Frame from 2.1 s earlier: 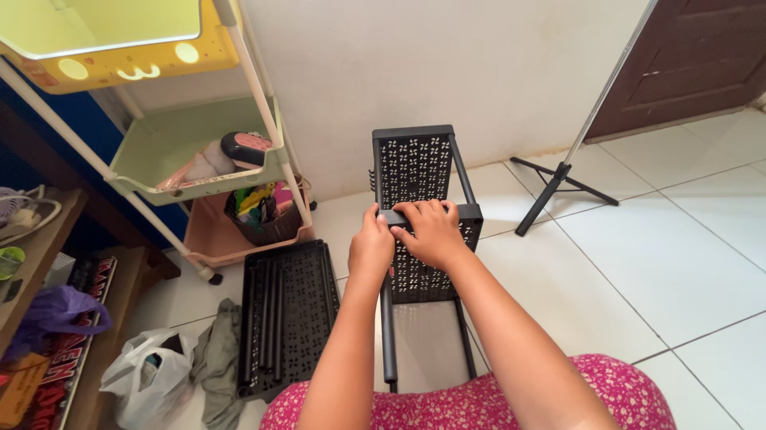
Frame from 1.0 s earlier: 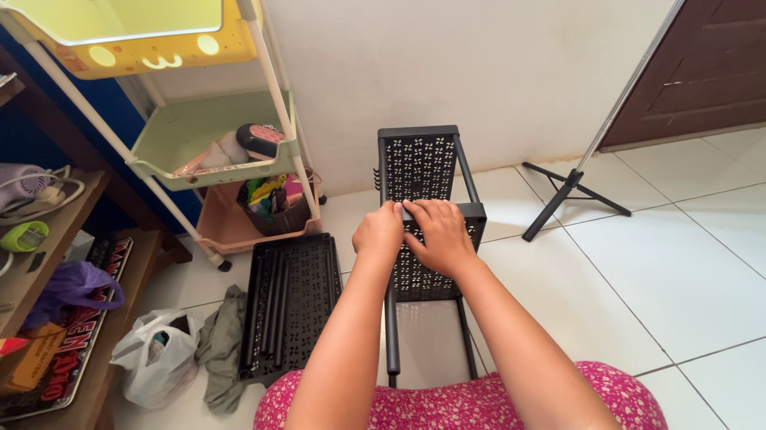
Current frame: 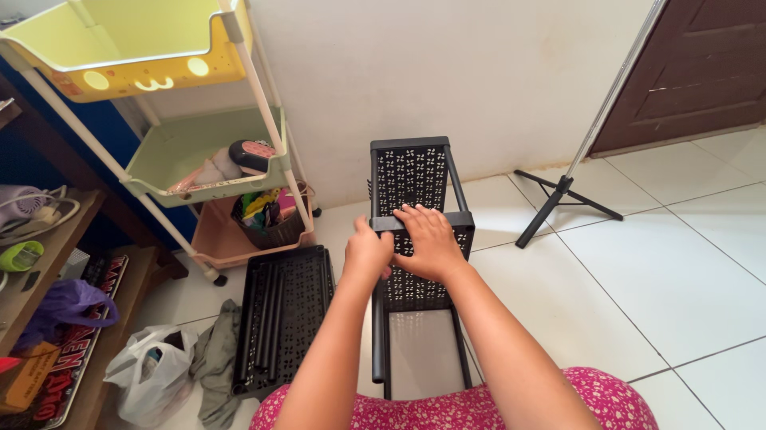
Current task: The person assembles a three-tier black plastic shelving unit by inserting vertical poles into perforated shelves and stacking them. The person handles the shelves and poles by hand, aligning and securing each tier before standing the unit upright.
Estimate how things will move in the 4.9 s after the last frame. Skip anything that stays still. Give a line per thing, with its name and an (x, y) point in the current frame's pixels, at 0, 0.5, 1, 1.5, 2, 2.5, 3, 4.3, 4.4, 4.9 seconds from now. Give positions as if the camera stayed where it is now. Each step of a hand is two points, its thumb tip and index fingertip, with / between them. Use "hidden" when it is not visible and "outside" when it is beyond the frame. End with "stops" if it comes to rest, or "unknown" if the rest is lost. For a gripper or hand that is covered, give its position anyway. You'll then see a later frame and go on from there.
black pole: (264, 314) (264, 314) (264, 314) (264, 314) (264, 314) (264, 314) (264, 314) (269, 311) (277, 303) (318, 214)
left hand: (384, 232)/(363, 222) (383, 244)/(372, 259) (380, 241)/(387, 267) (374, 237)/(383, 254) (384, 256)/(374, 261) (375, 249)/(382, 262) (352, 250)/(368, 259) (297, 320)/(293, 303) (296, 320)/(284, 296) (330, 248)/(311, 211)
right hand: (388, 256)/(399, 209) (388, 247)/(395, 216) (392, 251)/(393, 217) (387, 239)/(395, 216) (381, 219)/(393, 221) (380, 220)/(392, 220) (381, 218)/(394, 219) (382, 223)/(391, 216) (382, 226)/(387, 209) (398, 229)/(396, 197)

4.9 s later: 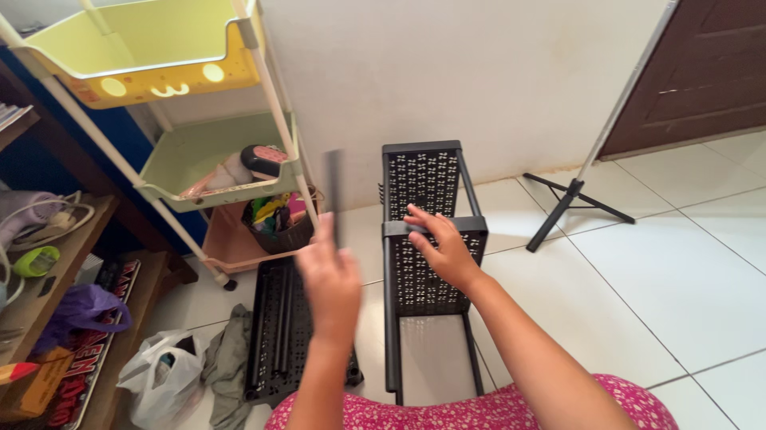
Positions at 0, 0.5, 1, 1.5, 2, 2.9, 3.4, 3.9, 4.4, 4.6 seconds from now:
black pole: (333, 221) (548, 265) (516, 299) (508, 306) (510, 305) (513, 305) (512, 304) (511, 302) (511, 303) (517, 302)
left hand: (344, 255)/(325, 218) (494, 233)/(490, 221) (485, 223)/(478, 202) stops
right hand: (411, 236)/(409, 205) (549, 236)/(538, 225) (504, 272)/(510, 249) (493, 279)/(497, 255) (493, 276)/(497, 251) (492, 275)/(497, 250) (487, 281)/(495, 249) (482, 279)/(490, 247) (487, 273)/(490, 249) (501, 270)/(493, 247)

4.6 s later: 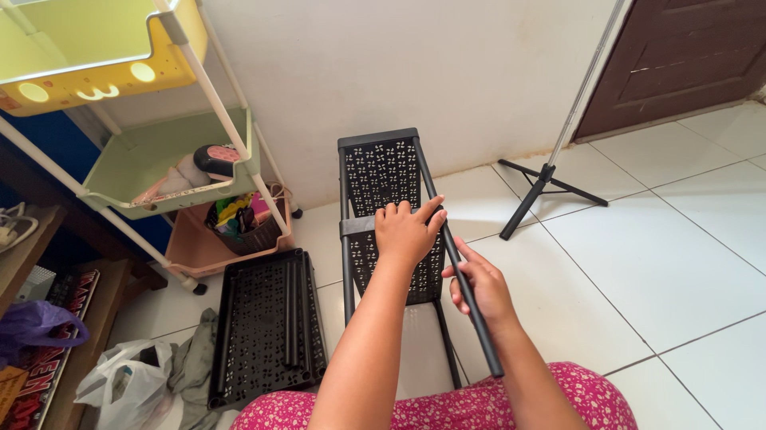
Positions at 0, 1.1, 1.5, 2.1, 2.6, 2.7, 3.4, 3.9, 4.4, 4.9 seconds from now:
left hand: (443, 213)/(438, 196) (442, 212)/(437, 196) (441, 212)/(437, 195) (442, 211)/(437, 195) (442, 210)/(437, 199) (442, 210)/(438, 199) (441, 210)/(437, 202) (435, 181)/(414, 181) (434, 194)/(414, 186) (434, 197)/(411, 185)
right hand: (463, 262)/(456, 239) (455, 264)/(455, 241) (460, 256)/(449, 261) (458, 278)/(450, 262) (459, 275)/(455, 255) (459, 275)/(453, 254) (460, 270)/(449, 250) (462, 271)/(447, 274) (460, 265)/(443, 266) (460, 263)/(440, 263)

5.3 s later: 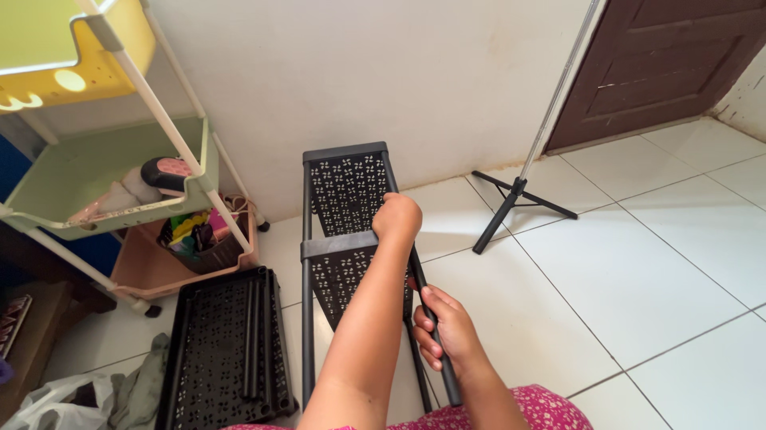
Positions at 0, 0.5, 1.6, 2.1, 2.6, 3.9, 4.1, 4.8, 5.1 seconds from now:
left hand: (403, 208)/(384, 204) (405, 207)/(391, 207) (328, 265)/(299, 248) (315, 287)/(295, 248) (313, 284)/(299, 249) (317, 287)/(296, 250) stops
right hand: (427, 288)/(406, 286) (423, 295)/(423, 272) (425, 292)/(424, 267) stops

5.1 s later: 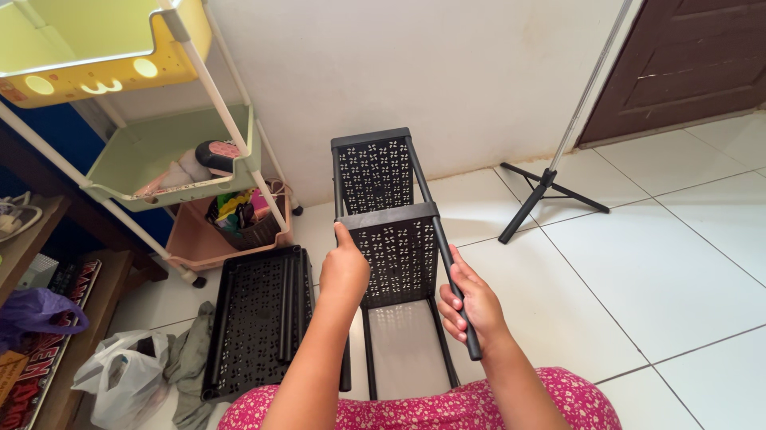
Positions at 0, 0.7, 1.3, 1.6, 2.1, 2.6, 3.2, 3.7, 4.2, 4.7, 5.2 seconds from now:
partly assembled black shelving unit: (388, 231) (386, 228) (385, 225) (387, 226) (387, 227) (387, 229) (379, 222) (360, 205) (357, 195) stops
black pole: (342, 308) (350, 303) (352, 307) (352, 307) (354, 308) (351, 309) (350, 291) (326, 259) (324, 244) stops
black pole: (455, 288) (458, 283) (454, 276) (454, 276) (454, 276) (454, 276) (448, 267) (420, 239) (417, 222) stops
left hand: (350, 261)/(330, 225) (348, 258)/(342, 269) (352, 261)/(343, 272) (356, 259)/(347, 272) (349, 250)/(354, 269) (344, 250)/(352, 267) (336, 239)/(349, 255) (333, 271)/(327, 257) (327, 245)/(337, 245) stops
right hand: (456, 267)/(449, 244) (427, 246)/(445, 211) (341, 213)/(354, 212) (333, 213)/(352, 227) (336, 215)/(348, 226) (336, 216)/(349, 225) (420, 249)/(448, 213) (419, 248)/(428, 227) (415, 226)/(423, 209) stops

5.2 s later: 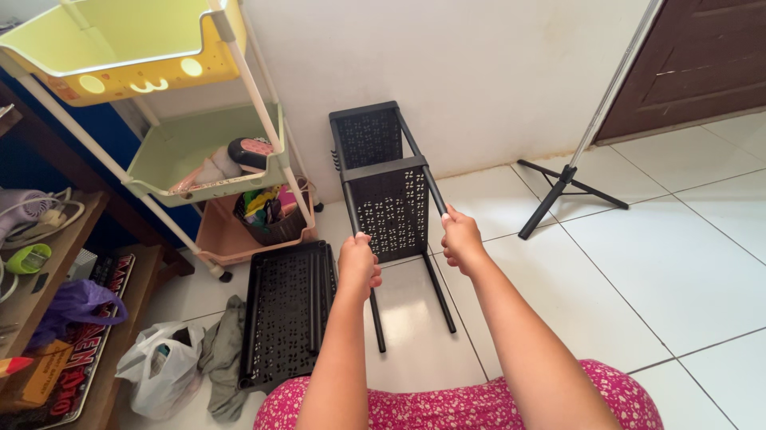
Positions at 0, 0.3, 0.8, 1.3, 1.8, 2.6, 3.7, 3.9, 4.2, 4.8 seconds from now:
bunch of black poles: (317, 301) (317, 301) (317, 301) (317, 301) (317, 301) (317, 301) (312, 295) (314, 294) (285, 295) (272, 300)
left hand: (359, 235)/(370, 238) (360, 235)/(371, 237) (361, 237)/(367, 238) (365, 257)/(365, 243) (366, 255)/(366, 242) (320, 281)/(306, 264) (327, 315)/(300, 309) (325, 319)/(298, 310) (281, 315)/(276, 317) (271, 328)/(259, 322)
right hand: (445, 217)/(445, 203) (446, 216)/(445, 204) (444, 236)/(453, 211) (459, 257)/(451, 231) (462, 255)/(456, 228) (462, 255)/(457, 227) unknown

